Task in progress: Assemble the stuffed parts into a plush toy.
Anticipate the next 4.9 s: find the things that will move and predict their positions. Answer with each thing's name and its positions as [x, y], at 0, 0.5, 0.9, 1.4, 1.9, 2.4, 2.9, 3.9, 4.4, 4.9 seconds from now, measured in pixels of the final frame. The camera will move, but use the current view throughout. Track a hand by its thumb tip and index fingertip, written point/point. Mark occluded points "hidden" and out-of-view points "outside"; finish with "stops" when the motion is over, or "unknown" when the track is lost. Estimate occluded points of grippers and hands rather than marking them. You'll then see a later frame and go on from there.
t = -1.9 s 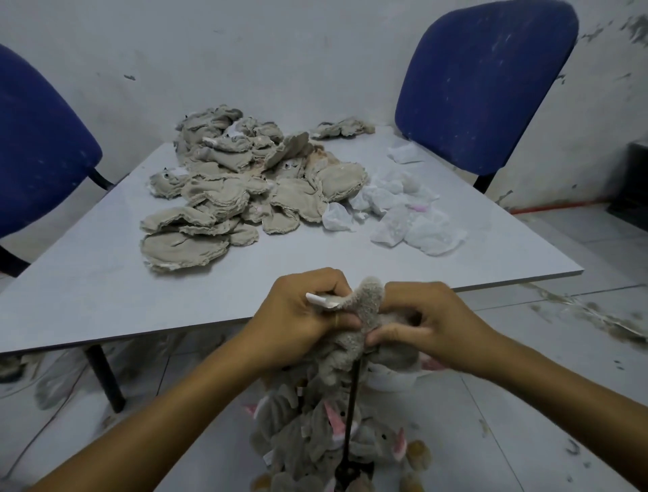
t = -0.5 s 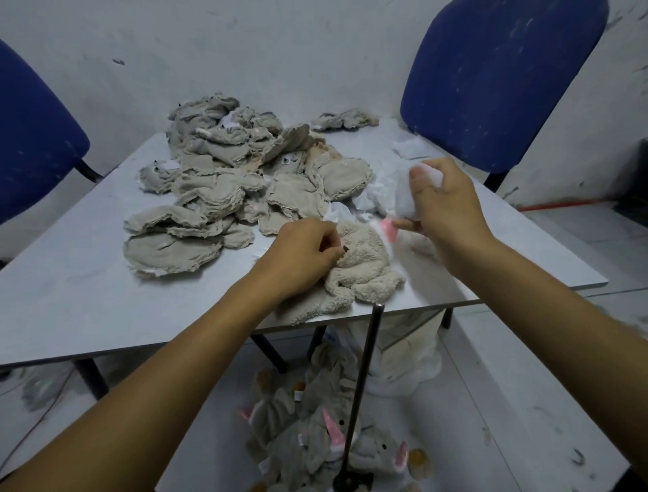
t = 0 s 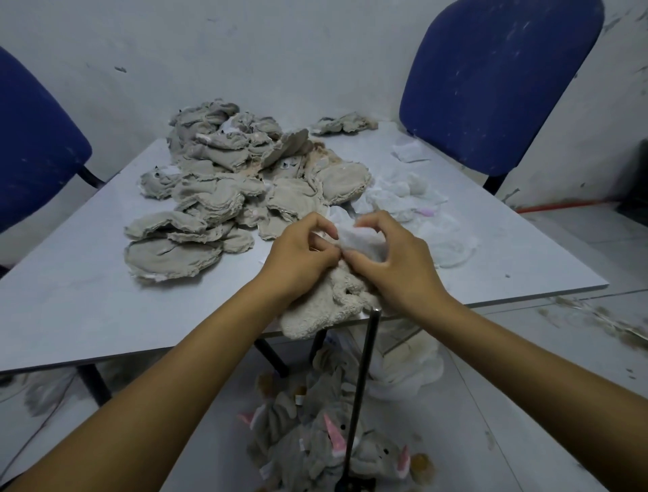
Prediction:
small white fabric pouch: [359, 240] [354, 258] [351, 257] [356, 261] [351, 263] [347, 258] [349, 264] [351, 260] [347, 259] hidden
left hand: [334, 253]/[337, 238] [327, 251]/[325, 242] [333, 252]/[330, 244] [339, 246]/[333, 242] [336, 244]/[330, 242] [356, 259]/[358, 246] [336, 253]/[343, 247] [332, 248]/[334, 249] [331, 250]/[329, 241] [324, 251]/[325, 244]
right hand: [346, 251]/[355, 229] [341, 265]/[349, 276] [337, 259]/[353, 271] [345, 253]/[346, 252] [344, 260]/[332, 248] [394, 259]/[370, 236] [332, 274]/[346, 258] [344, 266]/[343, 249] [346, 260]/[342, 252] [344, 264]/[339, 246]

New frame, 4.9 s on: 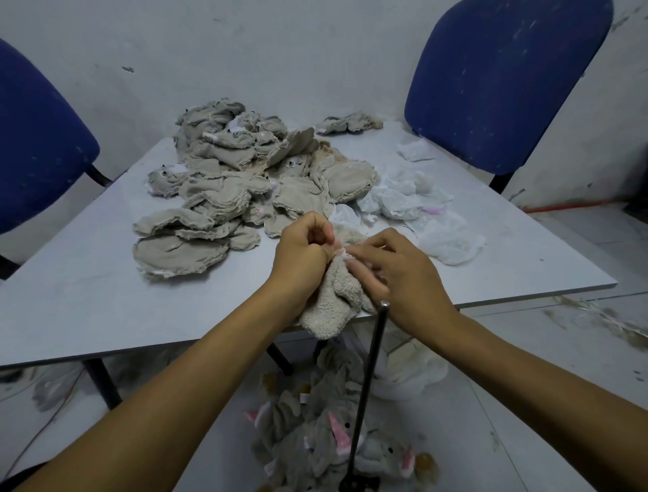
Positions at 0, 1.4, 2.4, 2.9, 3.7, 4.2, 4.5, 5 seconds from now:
grey plush elephant skin with pink hat: [339, 286] [340, 280] [352, 254] [372, 278] [403, 398] stops
grey plush elephant skin with pink hat: [343, 183] [343, 183] [343, 183] [343, 183] [343, 183] [329, 186] [327, 192] [329, 235]
left hand: [330, 249]/[332, 242] [363, 253]/[349, 218] [343, 249]/[340, 232] [320, 265]/[326, 232] [330, 250]/[335, 227] [308, 225]/[316, 212] [319, 203]/[315, 200] [314, 212]/[315, 208]
right hand: [350, 261]/[346, 244] [364, 258]/[364, 254] [360, 227]/[370, 198] [364, 241]/[370, 221] [354, 244]/[342, 220] [339, 240]/[334, 228] [350, 245]/[346, 235] [344, 242]/[340, 221]

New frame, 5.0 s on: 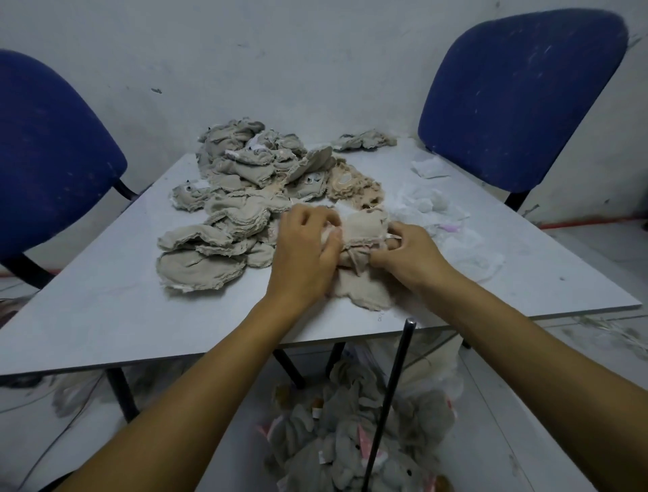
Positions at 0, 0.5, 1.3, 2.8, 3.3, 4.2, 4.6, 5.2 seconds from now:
grey plush elephant skin with pink hat: [356, 254] [339, 253] [342, 266] [378, 301] [440, 360] [470, 412] [420, 293] [415, 276]
left hand: [336, 229]/[336, 224] [335, 205]/[320, 180] [330, 207]/[333, 202] [375, 292]/[363, 282] [402, 302]/[377, 292] [393, 361]/[381, 336] [389, 253]/[369, 253] [398, 266]/[387, 262]
right hand: [364, 258]/[360, 237] [360, 243]/[344, 206] [355, 259]/[346, 231] [371, 318]/[390, 301] [407, 311]/[421, 293] [413, 344]/[428, 336] [407, 278]/[393, 267] [405, 257]/[407, 257]

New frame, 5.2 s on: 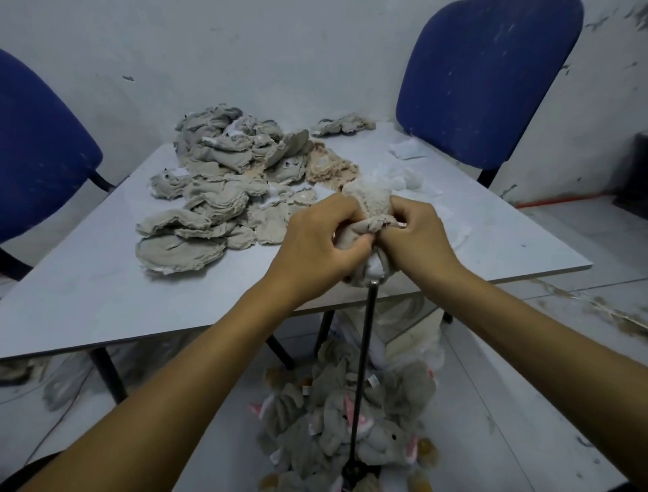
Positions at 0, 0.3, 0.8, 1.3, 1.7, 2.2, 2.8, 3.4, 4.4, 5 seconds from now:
grey plush elephant skin with pink hat: [367, 231] [373, 231] [367, 316] [377, 264] [350, 237] [352, 235] [347, 250] [350, 247] [345, 246] [342, 242]
left hand: [367, 236]/[356, 233] [342, 248]/[343, 240] [350, 327]/[348, 331] [364, 301]/[354, 290] [347, 212]/[345, 219] [351, 210]/[346, 219] [346, 231]/[345, 233] [353, 231]/[345, 240] [342, 225]/[335, 233] [340, 238]/[327, 235]
right hand: [376, 229]/[379, 230] [387, 252]/[387, 242] [376, 340]/[373, 338] [385, 291]/[388, 294] [367, 259]/[349, 239] [363, 231]/[369, 243] [358, 240]/[360, 241] [353, 232]/[371, 249] [331, 252]/[357, 247] [334, 234]/[353, 242]

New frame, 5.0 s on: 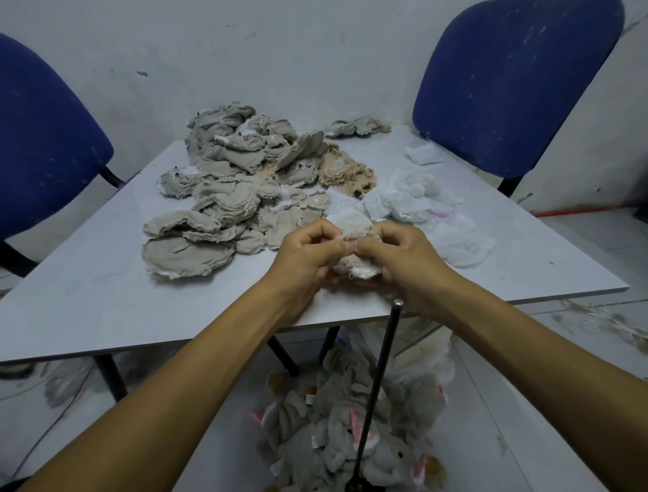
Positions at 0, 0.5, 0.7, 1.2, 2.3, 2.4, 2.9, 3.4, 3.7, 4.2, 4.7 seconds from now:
grey plush elephant skin with pink hat: [357, 254] [365, 255] [366, 257] [358, 252] [363, 255] [359, 253] [355, 247] [356, 244] [351, 244] [334, 240] [346, 240]
left hand: [355, 249]/[341, 246] [356, 249]/[356, 251] [365, 261]/[358, 256] [347, 232]/[341, 242] [361, 275]/[355, 262] [361, 266]/[348, 258] [344, 241]/[335, 252] [355, 265]/[348, 245] [369, 267]/[361, 227] [341, 253]/[336, 217] [319, 259]/[335, 241]
right hand: [349, 244]/[369, 255] [366, 250]/[381, 263] [362, 244]/[375, 253] [351, 250]/[365, 262] [367, 248]/[379, 261] [359, 248]/[369, 260] [349, 252]/[365, 262] [360, 247]/[378, 254] [363, 233]/[373, 226] [358, 226]/[359, 224] [383, 212]/[378, 223]

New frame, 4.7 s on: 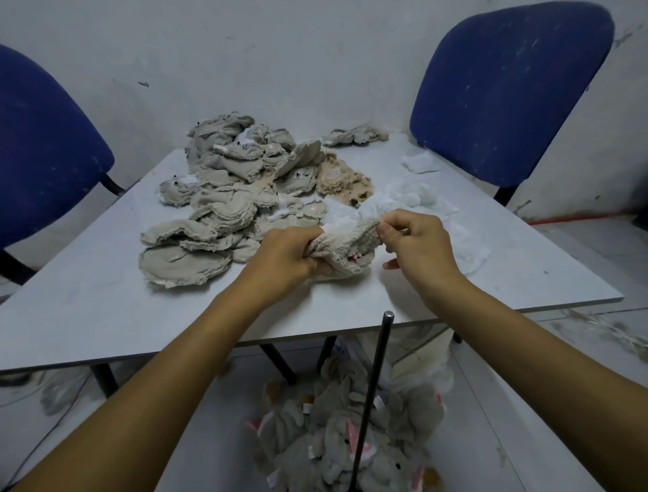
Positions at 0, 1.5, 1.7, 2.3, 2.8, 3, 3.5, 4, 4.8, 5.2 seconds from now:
grey plush elephant skin with pink hat: [342, 250] [342, 253] [357, 261] [350, 256] [351, 254] [364, 267] [361, 280] [380, 315] [369, 340] [382, 337]
left hand: [315, 268]/[331, 250] [297, 271]/[303, 244] [342, 273]/[331, 270] [347, 240]/[358, 229] [342, 224]/[342, 220] [358, 227]/[355, 227] [345, 243]/[345, 227] [364, 288]/[368, 276] [390, 314]/[369, 240] [357, 342]/[346, 343]
right hand: [378, 221]/[373, 232] [429, 195]/[426, 194] [375, 254]/[388, 205] [352, 222]/[378, 180] [369, 216]/[368, 209] [357, 236]/[372, 224] [386, 265]/[384, 246] [377, 295]/[380, 285] [377, 357]/[379, 332] [401, 339]/[411, 308]

